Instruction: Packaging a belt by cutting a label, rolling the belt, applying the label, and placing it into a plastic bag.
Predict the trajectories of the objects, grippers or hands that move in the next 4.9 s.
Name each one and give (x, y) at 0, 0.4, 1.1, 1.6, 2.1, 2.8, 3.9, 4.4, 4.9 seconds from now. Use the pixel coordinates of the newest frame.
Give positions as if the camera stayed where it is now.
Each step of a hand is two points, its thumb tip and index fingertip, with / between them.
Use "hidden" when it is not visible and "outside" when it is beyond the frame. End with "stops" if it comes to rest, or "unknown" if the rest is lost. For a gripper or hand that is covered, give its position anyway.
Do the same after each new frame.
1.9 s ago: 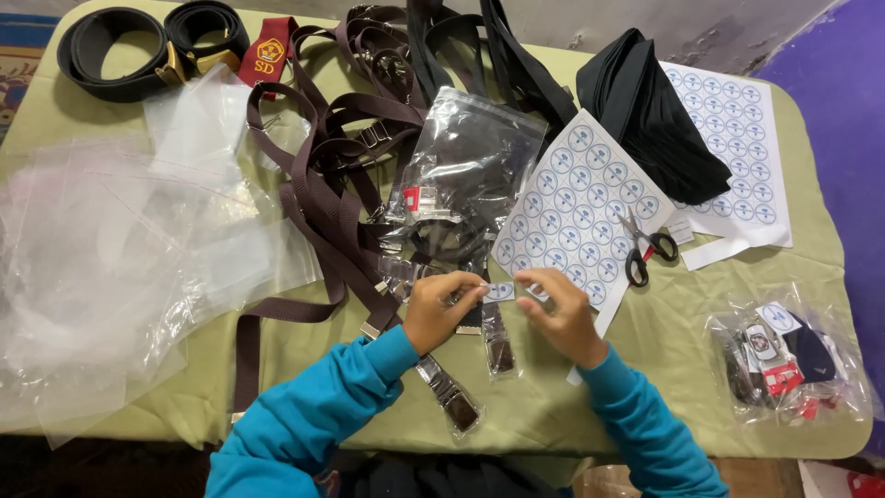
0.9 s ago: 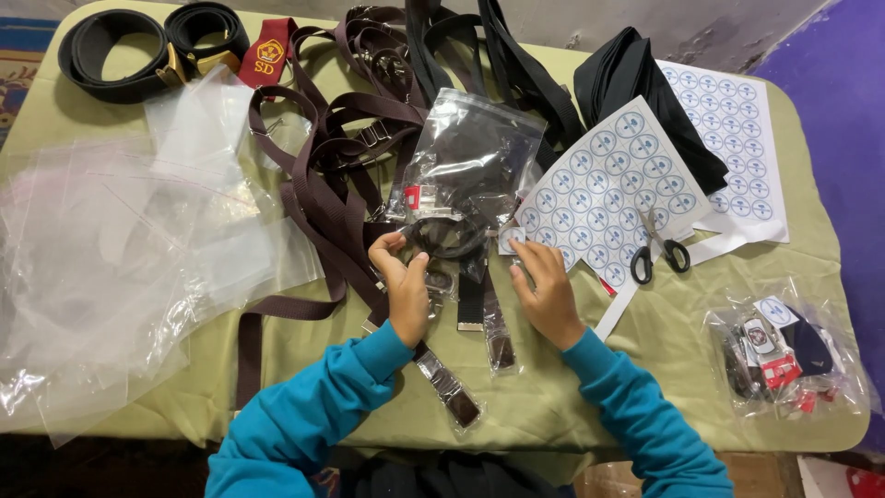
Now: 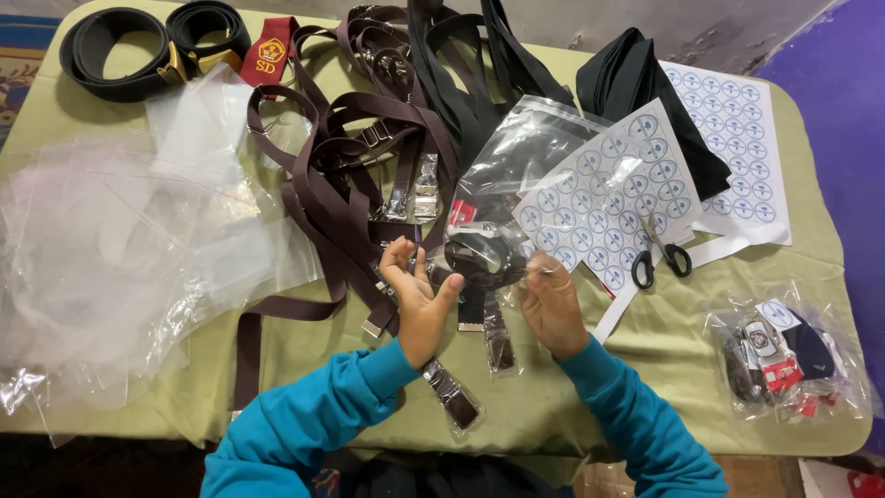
clear plastic bag with rolled black belt: (498, 210) (481, 237) (470, 261) (470, 263) (469, 264) (471, 274) (481, 289) stops
small white label with blue logo: hidden hidden (584, 236) (600, 263) (586, 271) (536, 280) (487, 289) stops
left hand: (462, 274)/(407, 247) (453, 270)/(446, 226) (439, 260)/(454, 233) (443, 264)/(456, 237) (444, 260)/(460, 231) (443, 275)/(469, 234) (469, 306)/(478, 254) stops
right hand: (530, 273)/(530, 268) (496, 302)/(498, 291) (598, 246)/(589, 238) (617, 274)/(609, 264) (597, 284)/(593, 279) (565, 304)/(545, 288) (510, 310)/(492, 290) (504, 306)/(488, 292) (492, 323)/(485, 308)

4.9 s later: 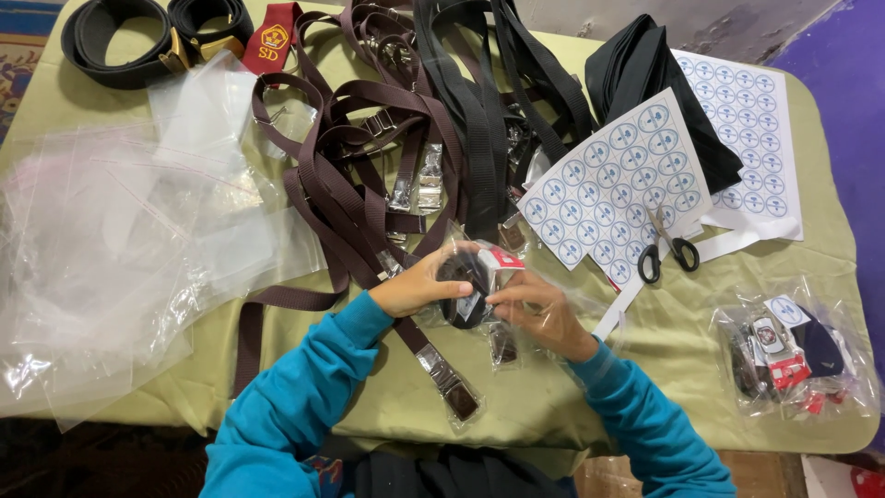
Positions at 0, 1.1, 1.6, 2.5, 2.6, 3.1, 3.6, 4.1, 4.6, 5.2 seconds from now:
clear plastic bag with rolled black belt: (484, 284) (480, 278) (483, 276) (488, 277) (489, 276) (487, 276) (488, 275) (486, 275) (487, 279) (471, 242)
small white label with blue logo: (491, 288) (483, 299) (490, 302) (480, 310) (481, 304) (477, 300) (473, 301) (472, 299) (468, 300) (429, 259)
left hand: (475, 295)/(484, 252) (470, 281)/(480, 245) (447, 306)/(470, 230) (463, 290)/(479, 232) (459, 304)/(473, 229) (468, 322)/(477, 230) (471, 298)/(481, 231) (470, 316)/(480, 231) (475, 321)/(483, 234) (443, 268)/(456, 198)
right hand: (495, 315)/(489, 300) (496, 312)/(494, 306) (505, 314)/(502, 305) (493, 310)/(493, 310) (496, 309)/(497, 309) (489, 311)/(486, 306) (481, 309)/(477, 300) (482, 304)/(476, 295) (487, 313)/(478, 302) (627, 246)/(640, 236)

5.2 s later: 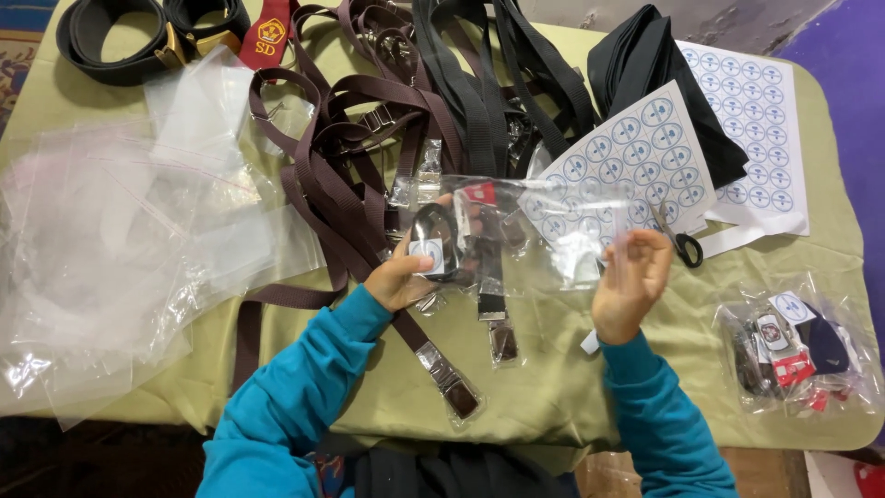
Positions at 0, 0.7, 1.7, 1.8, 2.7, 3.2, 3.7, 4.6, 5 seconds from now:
clear plastic bag with rolled black belt: (470, 238) (497, 259) (494, 274) (495, 271) stops
small white label with blue logo: (427, 256) (474, 290) (505, 324) (505, 321) (507, 316) (503, 311) (512, 315) (511, 303) (512, 303)
left hand: (441, 265)/(455, 194) (484, 311)/(472, 218) (466, 262)/(460, 237) (465, 256)/(457, 230) (452, 239)/(446, 242) (444, 234)/(444, 235) (446, 235)/(452, 233) (446, 250)/(439, 202) (453, 251)/(462, 247)
right hand: (628, 241)/(641, 231) (526, 285)/(515, 266) (531, 268)/(519, 268) (536, 265)/(524, 268) (539, 267)/(550, 223) (551, 257)/(550, 256) (556, 257)/(551, 256) (542, 263)/(547, 228) (542, 257)/(537, 240)

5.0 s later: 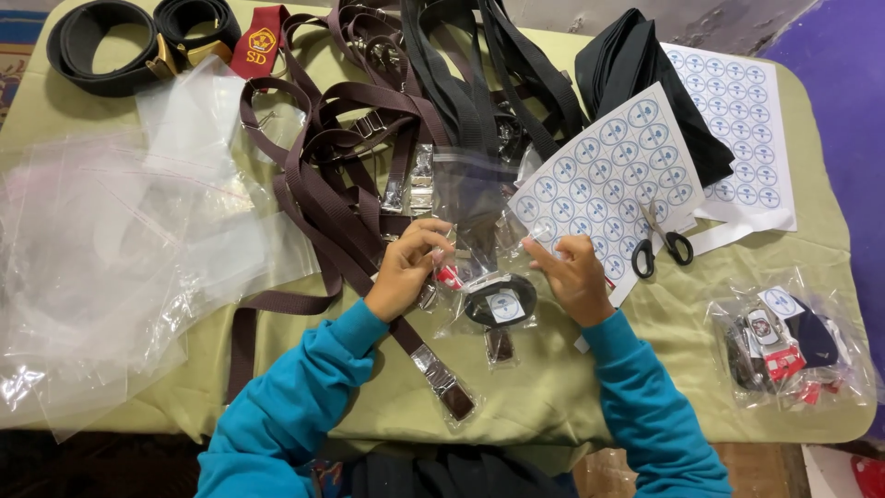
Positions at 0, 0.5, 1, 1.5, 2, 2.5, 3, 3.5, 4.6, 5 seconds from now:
clear plastic bag with rolled black belt: (488, 268) (487, 270) (491, 276) (489, 309) (491, 313) (512, 310) (509, 289) (497, 267) (505, 260) (643, 216)
small white label with blue logo: (505, 306) (501, 309) (505, 312) (492, 335) (497, 338) (522, 333) hidden hidden hidden hidden
left hand: (445, 256)/(454, 252) (444, 248)/(450, 242) (440, 252)/(449, 240) (434, 254)/(460, 274) (444, 269)/(480, 281) (483, 348)/(497, 289) (478, 308)/(484, 281) (472, 286)/(474, 249) (477, 287)/(468, 233) (468, 280)/(473, 244)
right hand: (534, 260)/(528, 243) (543, 272)/(535, 240) (548, 283)/(534, 262) (542, 296)/(540, 283) (536, 290)/(524, 283) (561, 268)/(544, 270) (551, 260)/(551, 235) (564, 286)/(555, 216) (548, 274)/(594, 206) (688, 232)/(795, 236)

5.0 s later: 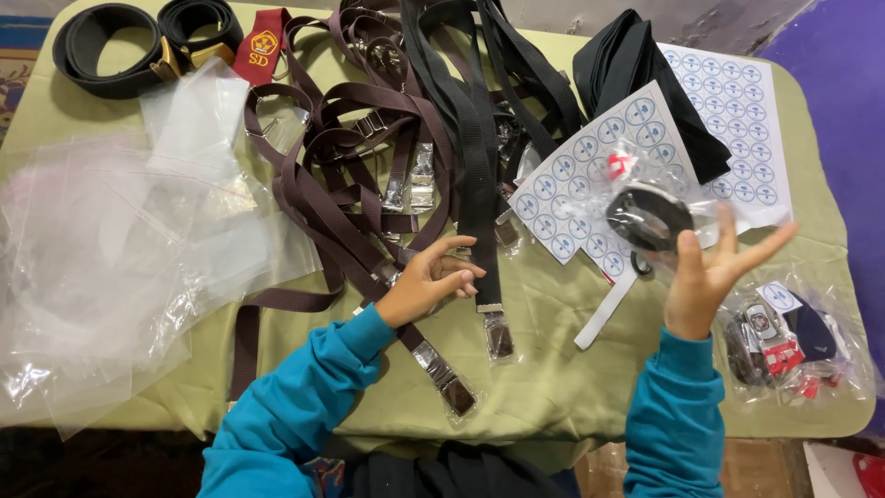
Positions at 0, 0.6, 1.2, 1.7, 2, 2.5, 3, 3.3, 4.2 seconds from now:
clear plastic bag with rolled black belt: (643, 210) (699, 343) stops
black webbing belt with metal buckle: (477, 205) (477, 205) (477, 205) (477, 205) (477, 205) (477, 207) (482, 212) (482, 219) (482, 263)
left hand: (470, 275)/(475, 240) (463, 264)/(476, 251) (464, 265)/(476, 262) (463, 264)/(476, 260) (464, 264)/(476, 261) (479, 297)/(487, 281) (473, 281)/(478, 264) (469, 279)/(478, 275) (482, 325)/(477, 309)
right hand: (688, 227)/(794, 228) (737, 374)/(763, 356) (721, 380)/(752, 372) (687, 359)/(698, 342) (688, 326)/(690, 313) (484, 321)/(509, 306) (486, 309)/(500, 271) (488, 301)/(511, 258) (516, 319)/(512, 295)

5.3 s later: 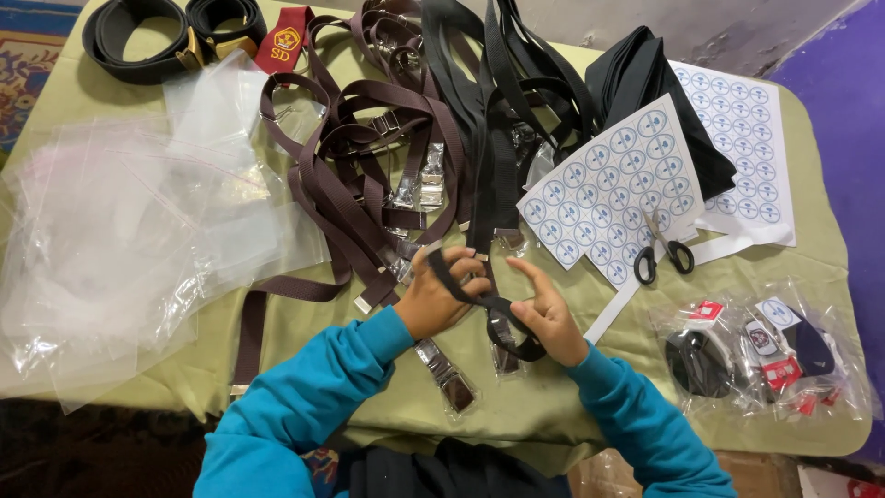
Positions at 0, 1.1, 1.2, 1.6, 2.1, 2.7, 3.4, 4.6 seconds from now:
black webbing belt with metal buckle: (498, 304) (489, 336) (489, 337) (492, 366) (493, 310) (507, 325) (497, 350) (520, 351)
left hand: (479, 290)/(487, 287) (482, 297)/(476, 288) (477, 295)/(478, 289) (469, 259)/(467, 253) (483, 279)/(478, 274) (486, 305)/(505, 292) (485, 281)/(495, 282) (498, 307)/(516, 304)
right hand: (515, 301)/(512, 255) (493, 334)/(508, 331) (493, 338)/(513, 336) (495, 374)/(520, 365) (492, 311)/(497, 315) (534, 288)/(516, 242) (517, 349)/(500, 354) (521, 381)/(482, 366)

